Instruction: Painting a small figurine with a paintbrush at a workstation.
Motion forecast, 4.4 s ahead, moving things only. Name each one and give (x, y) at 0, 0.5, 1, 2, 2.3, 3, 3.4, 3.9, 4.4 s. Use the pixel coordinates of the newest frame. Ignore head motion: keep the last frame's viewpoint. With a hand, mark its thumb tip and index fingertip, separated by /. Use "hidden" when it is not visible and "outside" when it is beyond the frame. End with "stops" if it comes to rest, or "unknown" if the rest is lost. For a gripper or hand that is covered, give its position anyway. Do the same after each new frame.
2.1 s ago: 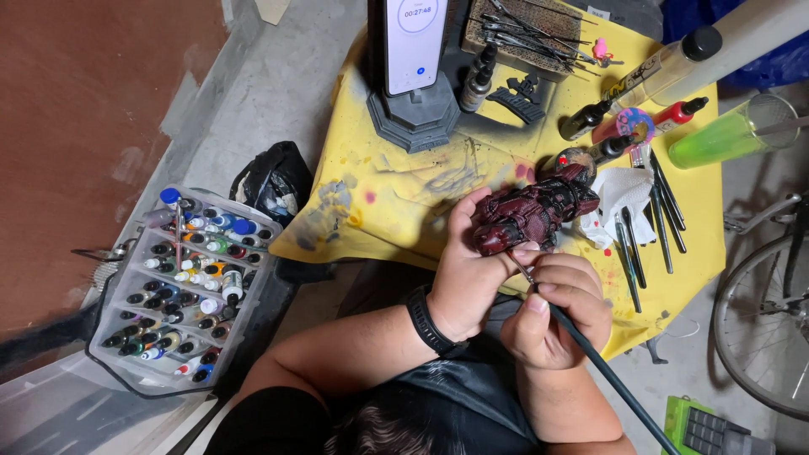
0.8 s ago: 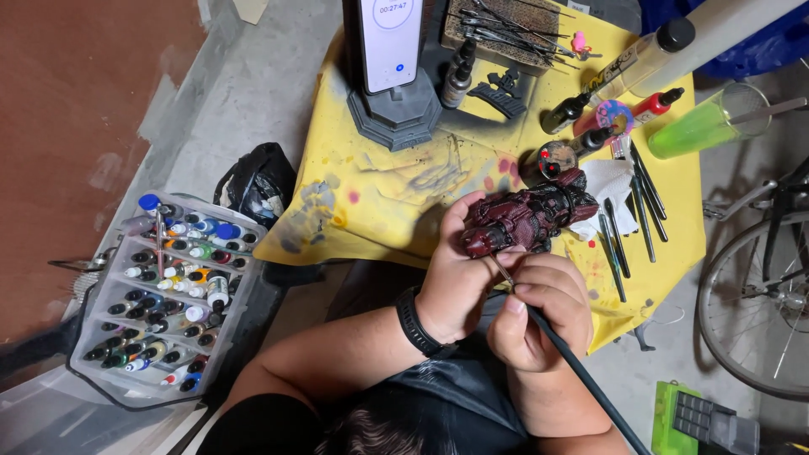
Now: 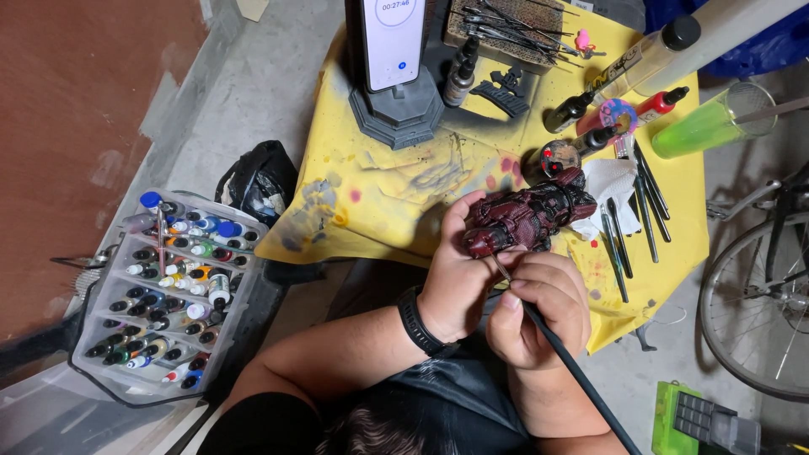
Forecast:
long dark-handled paintbrush: (566, 356) (566, 356) (565, 356) (564, 356) (564, 356) (564, 355) (609, 354) (626, 341) (614, 335)
right hand: (506, 294)/(514, 286) (504, 293)/(514, 286) (505, 292)/(515, 286) (505, 295)/(514, 287) (508, 296)/(516, 288) (507, 294)/(515, 287) (549, 304)/(559, 302) (571, 301)/(577, 295) (572, 294)/(582, 289)

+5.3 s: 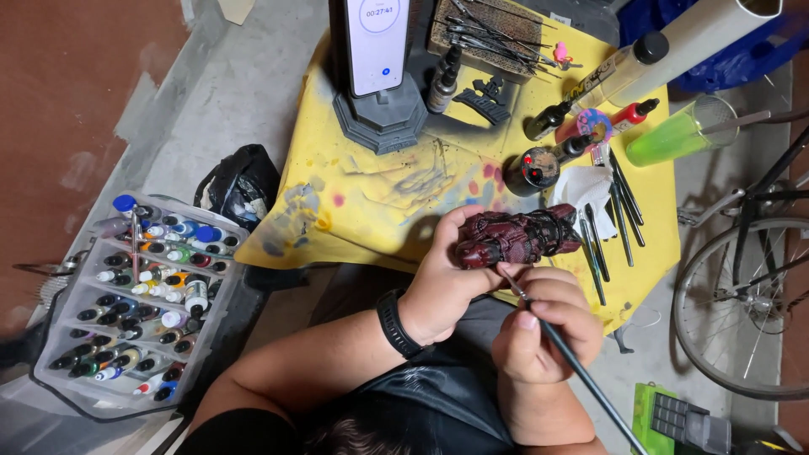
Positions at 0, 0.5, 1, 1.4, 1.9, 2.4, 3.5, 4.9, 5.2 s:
dark red figurine: (516, 236) (508, 226) (510, 225) (510, 224) (510, 223) (509, 223) (508, 224) (488, 232) (490, 237)
long dark-handled paintbrush: (573, 360) (558, 363) (558, 367) (556, 367) (556, 366) (555, 365) (555, 367) (539, 283) (540, 283)
left hand: (507, 274)/(480, 213) (508, 263)/(470, 203) (509, 266)/(472, 202) (509, 264)/(469, 202) (509, 264)/(470, 201) (508, 265)/(470, 201) (505, 264)/(469, 200) (476, 244)/(493, 191) (485, 244)/(497, 205)
right hand: (528, 313)/(541, 312) (511, 309)/(522, 308) (508, 313)/(521, 312) (507, 314)/(514, 311) (505, 310)/(511, 307) (504, 309)/(512, 307) (506, 311)/(514, 308) (491, 272)/(527, 243) (492, 272)/(532, 247)

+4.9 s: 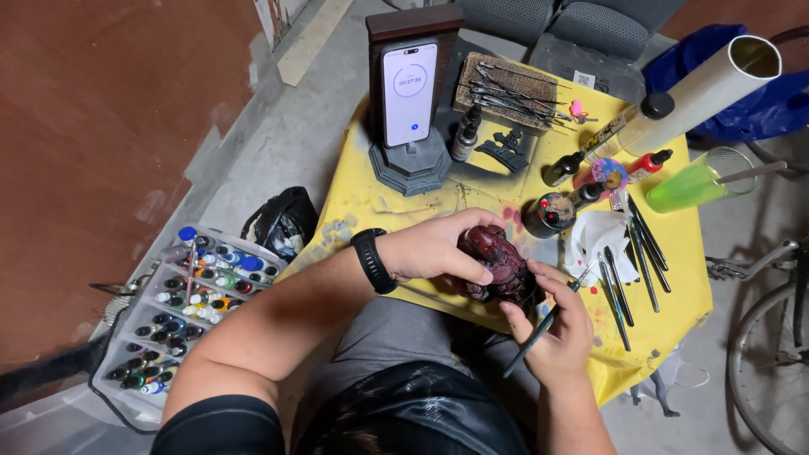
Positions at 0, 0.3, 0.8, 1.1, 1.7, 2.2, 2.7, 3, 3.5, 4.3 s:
dark red figurine: (501, 268) (503, 273) (514, 278) (521, 279) (513, 287) (514, 285) (518, 295) (519, 307) (525, 314) (524, 316)
long dark-handled paintbrush: (550, 318) (552, 319) (564, 330) (566, 337) (554, 349) (555, 348) (629, 367) (656, 347) (679, 355) (681, 377)
left hand: (488, 278)/(506, 231) (496, 277)/(510, 243) (517, 276)/(529, 250) (529, 315)/(536, 232) (516, 303)/(536, 243) (516, 297)/(538, 242) (526, 307)/(529, 261) (524, 322)/(533, 277) (533, 335)/(547, 286) (534, 335)/(548, 286)
right hand: (505, 306)/(538, 280) (506, 307)/(544, 284) (518, 314)/(568, 294) (524, 321)/(576, 306) (507, 328)/(568, 317) (506, 325)/(569, 317) (621, 347)/(625, 333) (618, 325)/(628, 318) (631, 326)/(623, 323) (616, 330)/(601, 331)

